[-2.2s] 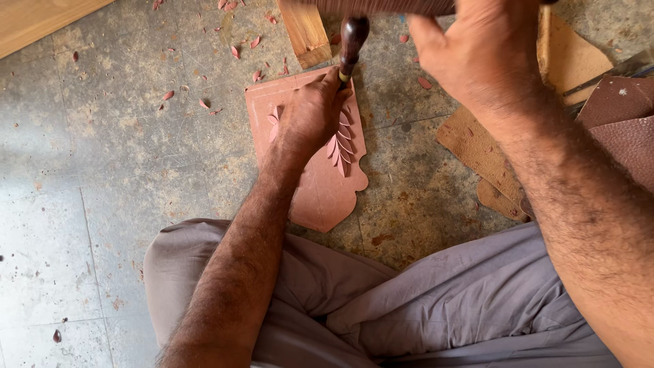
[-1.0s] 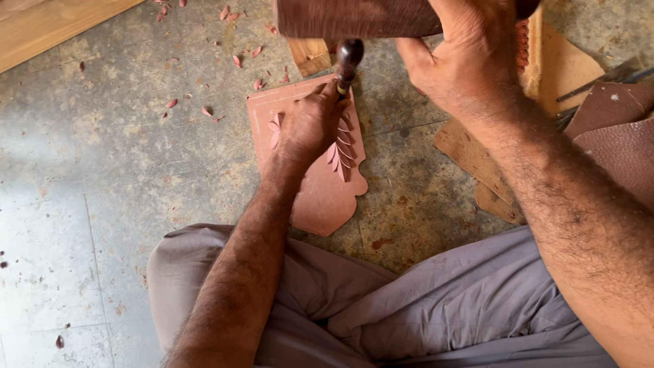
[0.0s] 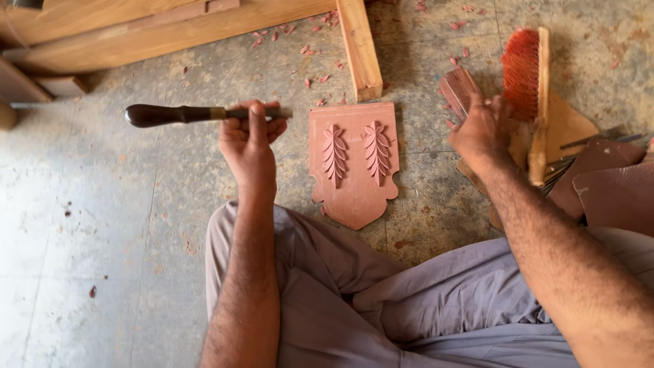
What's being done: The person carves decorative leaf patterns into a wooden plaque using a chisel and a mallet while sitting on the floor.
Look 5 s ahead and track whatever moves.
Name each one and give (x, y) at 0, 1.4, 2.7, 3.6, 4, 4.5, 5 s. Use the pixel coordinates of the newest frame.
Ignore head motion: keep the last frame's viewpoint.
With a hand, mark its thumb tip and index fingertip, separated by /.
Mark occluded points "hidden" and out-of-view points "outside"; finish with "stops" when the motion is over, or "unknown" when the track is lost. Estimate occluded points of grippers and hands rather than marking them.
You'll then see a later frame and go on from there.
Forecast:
dark-handled chisel: (204, 113) (215, 112) (283, 115) (347, 156) (346, 160) (334, 156) (265, 184)
dark wooden mallet: (465, 99) (494, 121) stops
pink plaque with carved leaves: (355, 162) (355, 162) (398, 188) (398, 164) stops
left hand: (257, 106)/(259, 104) (246, 103)/(257, 106) (311, 129)/(316, 131) (353, 187)/(349, 192) (362, 185)/(360, 191) (357, 180)/(359, 182) (305, 181)/(309, 178)
right hand: (454, 135)/(478, 98) (355, 168)/(374, 134) (417, 212)/(473, 185) (417, 202)/(449, 177) (421, 197)/(452, 172) (434, 197)/(460, 177) (341, 257)/(358, 258)

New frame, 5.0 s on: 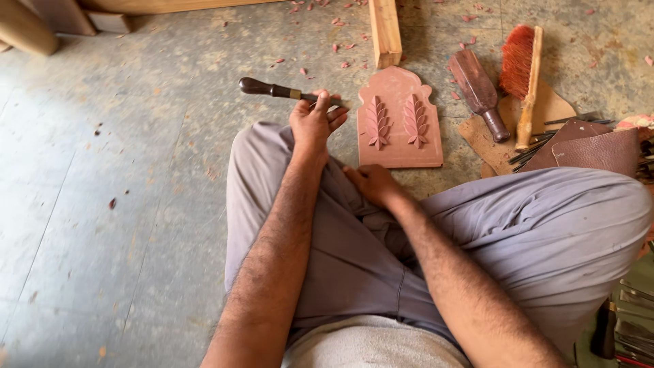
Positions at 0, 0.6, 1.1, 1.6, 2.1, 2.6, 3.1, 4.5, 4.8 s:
dark-handled chisel: (291, 93) (279, 101) (226, 118) (279, 79) (358, 88) (361, 95) (360, 99) (359, 107) (359, 107)
dark wooden mallet: (477, 90) (477, 90) (477, 90) (477, 90) (466, 87) (466, 66) (440, 39) (413, 50) (423, 44)
left hand: (324, 93)/(326, 93) (329, 94)/(325, 83) (268, 110)/(266, 105) (313, 102)/(310, 92) (356, 116)/(360, 110) (356, 117)/(363, 110) (356, 122)/(362, 116) (359, 123)/(362, 121) (359, 125)/(362, 123)
right hand: (344, 171)/(357, 181) (351, 160)/(365, 182) (325, 168)/(339, 190) (387, 142)/(396, 140) (450, 106)/(485, 111) (460, 93)/(509, 65) (447, 47)/(449, 15) (422, 64)/(419, 23) (425, 53)/(437, 17)

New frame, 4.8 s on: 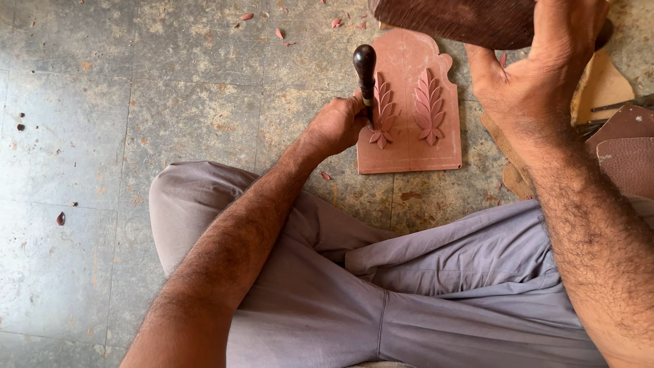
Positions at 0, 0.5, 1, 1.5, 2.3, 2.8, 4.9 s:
dark-handled chisel: (367, 92) (364, 92) (364, 99) (361, 96) (365, 100) (349, 80) (396, 76)
dark wooden mallet: (480, 20) (468, 25) (474, 23) (482, 20) (472, 29) (537, 19) hidden
left hand: (367, 119)/(371, 115) (366, 118)/(373, 117) (365, 120)/(369, 118) (363, 121)/(371, 115) (365, 119)/(368, 117) (354, 124)/(357, 116) (399, 102)/(394, 91)

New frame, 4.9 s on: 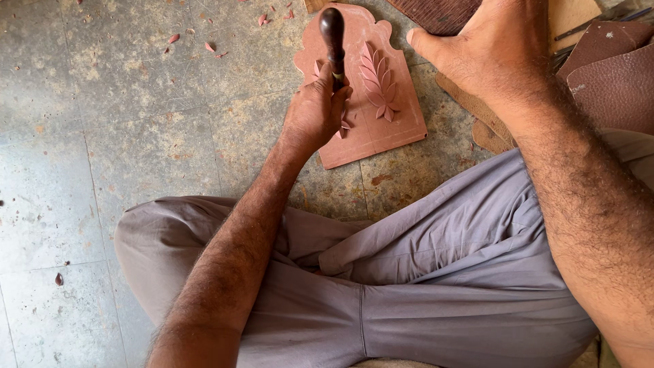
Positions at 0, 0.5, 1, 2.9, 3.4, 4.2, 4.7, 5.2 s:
dark-handled chisel: (336, 61) (345, 67) (350, 64) (348, 71) (347, 77) (286, 73) (248, 62) (91, 125)
dark wooden mallet: hidden (417, 21) hidden (418, 15) (412, 18) outside outside (467, 47)
left hand: (347, 89)/(340, 78) (350, 90)/(340, 77) (351, 94)/(343, 76) (343, 95)/(342, 89) (342, 103)/(341, 89) (318, 91)/(319, 89) (288, 76)/(290, 72) (125, 107)/(134, 104)

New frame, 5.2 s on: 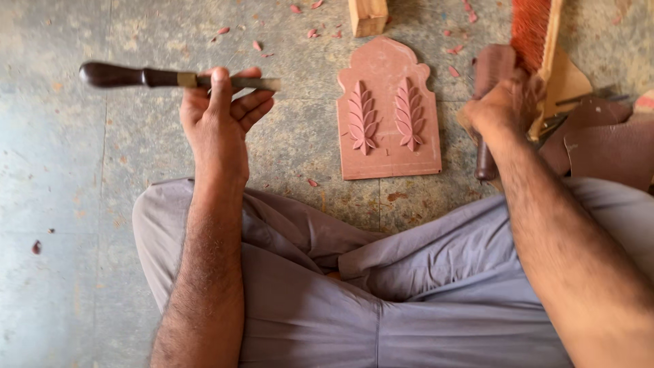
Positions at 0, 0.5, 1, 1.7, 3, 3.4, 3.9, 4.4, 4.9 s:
dark-handled chisel: (182, 79) (187, 72) (201, 74) (285, 129) (226, 92) (227, 91) (226, 93) (242, 83) (316, 67)
dark wooden mallet: (493, 97) (482, 107) (482, 107) (482, 107) (482, 107) (482, 107) (482, 107) (482, 107) (508, 105)
left hand: (218, 71)/(223, 71) (222, 70)/(230, 70) (234, 77)/(242, 80) (301, 143)/(304, 144) (253, 97)/(260, 100) (253, 95)/(261, 99) (258, 97)/(260, 96) (290, 103)/(281, 92) (347, 103)/(343, 93)
right hand: (470, 107)/(502, 80) (337, 166)/(348, 130) (334, 162)/(340, 132) (363, 137)/(355, 113) (326, 166)/(325, 167) (335, 155)/(386, 111) (349, 171)/(379, 130) (453, 100)/(486, 102) (483, 112)/(517, 103)

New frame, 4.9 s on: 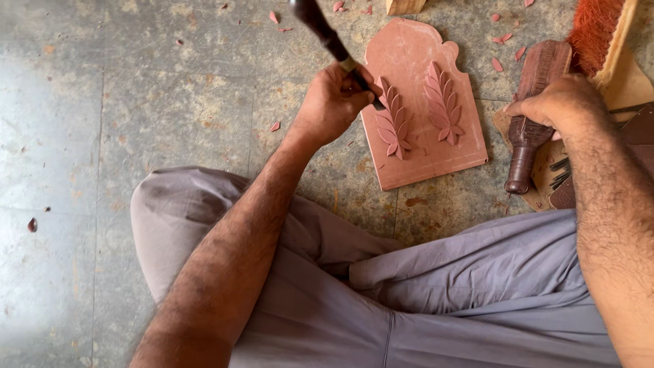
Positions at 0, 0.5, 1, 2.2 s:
dark-handled chisel: (341, 55) (349, 59) (375, 77) (369, 91)
dark wooden mallet: (536, 107) (544, 57) (509, 30) (498, 31)
left hand: (371, 95)/(368, 84) (369, 102)/(366, 78) (372, 107)/(386, 96) (370, 114)/(376, 108)
right hand: (508, 112)/(544, 105) (551, 18)/(537, 8) (491, 55)/(521, 17) (471, 63)/(505, 17)

